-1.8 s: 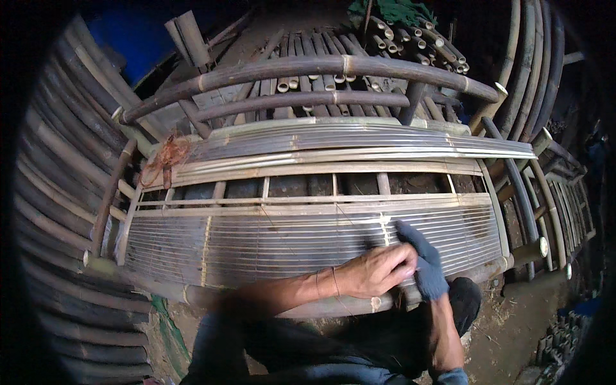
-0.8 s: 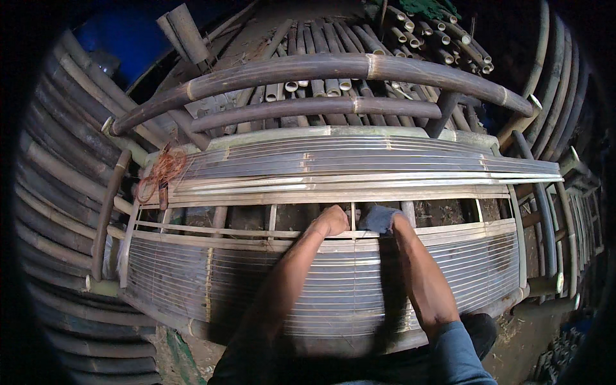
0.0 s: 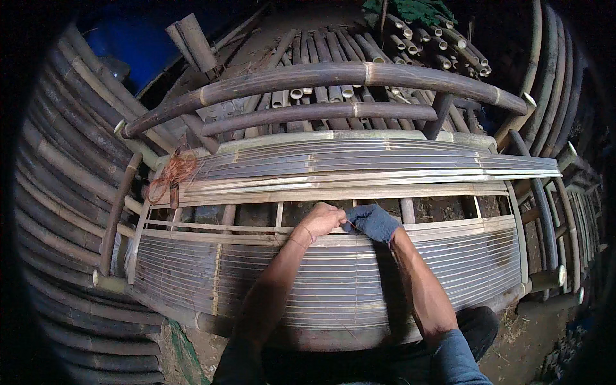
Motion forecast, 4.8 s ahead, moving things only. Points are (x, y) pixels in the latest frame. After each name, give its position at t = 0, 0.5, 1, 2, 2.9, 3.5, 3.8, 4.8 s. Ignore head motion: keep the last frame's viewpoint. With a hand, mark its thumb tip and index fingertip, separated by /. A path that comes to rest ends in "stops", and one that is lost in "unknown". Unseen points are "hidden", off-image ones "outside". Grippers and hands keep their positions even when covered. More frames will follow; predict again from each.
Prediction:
thin orange binding string: (346, 226) (369, 262) (374, 217) (369, 247) (383, 258) (364, 235) stops
left hand: (343, 214)/(341, 220) (347, 230)/(341, 235) (347, 229)/(341, 233) (347, 230)/(341, 231) (346, 335)/(356, 328) (280, 231)/(278, 227) (270, 227)/(269, 229) (271, 222)/(273, 229)
right hand: (354, 222)/(349, 219) (382, 302)/(384, 302) (397, 210)/(396, 217) (370, 254)/(379, 258) (424, 293)/(421, 287) (357, 226)/(359, 233) (320, 216)/(326, 216) (273, 228)/(278, 225)

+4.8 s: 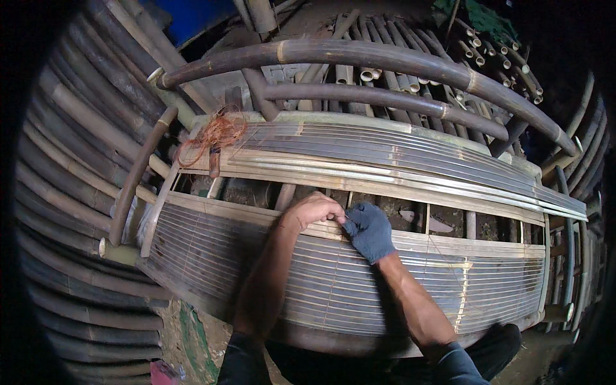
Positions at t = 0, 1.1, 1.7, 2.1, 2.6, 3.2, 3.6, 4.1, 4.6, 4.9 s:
thin orange binding string: (344, 223) (350, 208) (362, 236) (349, 239) (340, 238) hidden hidden hidden hidden hidden
thin orange binding string: hidden hidden hidden hidden hidden hidden hidden (205, 206) (240, 196) (243, 195)
left hand: (343, 213)/(343, 220) (326, 215)/(321, 217) (329, 218)/(325, 219) (332, 238)/(330, 223) (314, 257)/(318, 266) (224, 292)/(217, 293) (251, 312)/(246, 309) (189, 207)/(192, 208) (221, 192)/(222, 199) (230, 194)/(235, 190)
right hand: (345, 220)/(349, 217) (389, 169)/(372, 181) (353, 249)/(356, 255) (350, 253)/(354, 260) (344, 249)/(350, 256) (348, 349)/(355, 342) (349, 373)/(342, 366) (251, 228)/(256, 226) (285, 207)/(295, 210) (261, 196)/(267, 196)

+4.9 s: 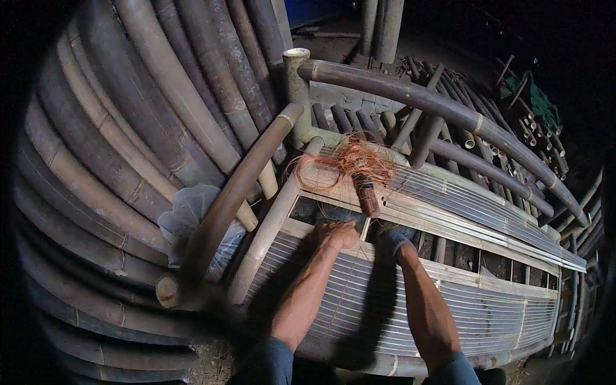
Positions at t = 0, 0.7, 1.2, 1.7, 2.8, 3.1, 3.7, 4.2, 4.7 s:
long thin bamboo slat: hidden hidden hidden (498, 248) (489, 249) (506, 264) (481, 265) (492, 272) (494, 272)
thin orange binding string: (366, 236) (359, 238) (391, 233) (312, 245) hidden hidden hidden (351, 245) (375, 239)
left hand: (356, 233)/(353, 228) (356, 233)/(347, 235) (341, 266)/(325, 238) (305, 240)/(298, 241) (259, 257)/(257, 255) (309, 216)/(306, 213) (307, 216)/(306, 211) (322, 220)/(321, 219) (343, 208)/(353, 212)
right hand: (389, 241)/(391, 240) (371, 237)/(364, 224) (444, 225)/(437, 210) (327, 254)/(329, 252) (467, 247)/(467, 242) (464, 262)/(470, 258) (463, 270)/(468, 265) (465, 277)/(471, 261) (407, 266)/(401, 253)

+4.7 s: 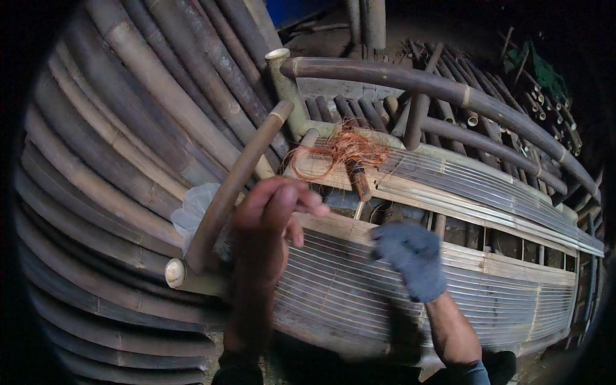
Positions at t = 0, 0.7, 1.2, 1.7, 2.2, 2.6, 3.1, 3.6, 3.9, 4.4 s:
bundle of orange twine: (350, 151) (350, 151) (350, 151) (350, 151) (350, 151) (350, 151) (354, 165) (352, 188) (267, 204) (294, 247)
thin orange binding string: (348, 221) (360, 221) (350, 221) (347, 224) (312, 236) (348, 231) hidden hidden hidden hidden
left hand: (292, 191)/(309, 195) (351, 220)/(349, 220) (343, 218)/(341, 208) (310, 265)/(300, 260) (283, 225)/(285, 242) (291, 276)/(293, 277) (354, 251)/(370, 256) (347, 190)/(356, 196) (259, 188)/(265, 189) (244, 223)/(246, 224)
right hand: (376, 248)/(372, 234) (384, 227)/(383, 225) (361, 225)/(358, 220) (379, 217)/(376, 204) (326, 239)/(334, 244) (379, 207)/(389, 210) (428, 313)/(428, 322) outside outside (532, 380)/outside

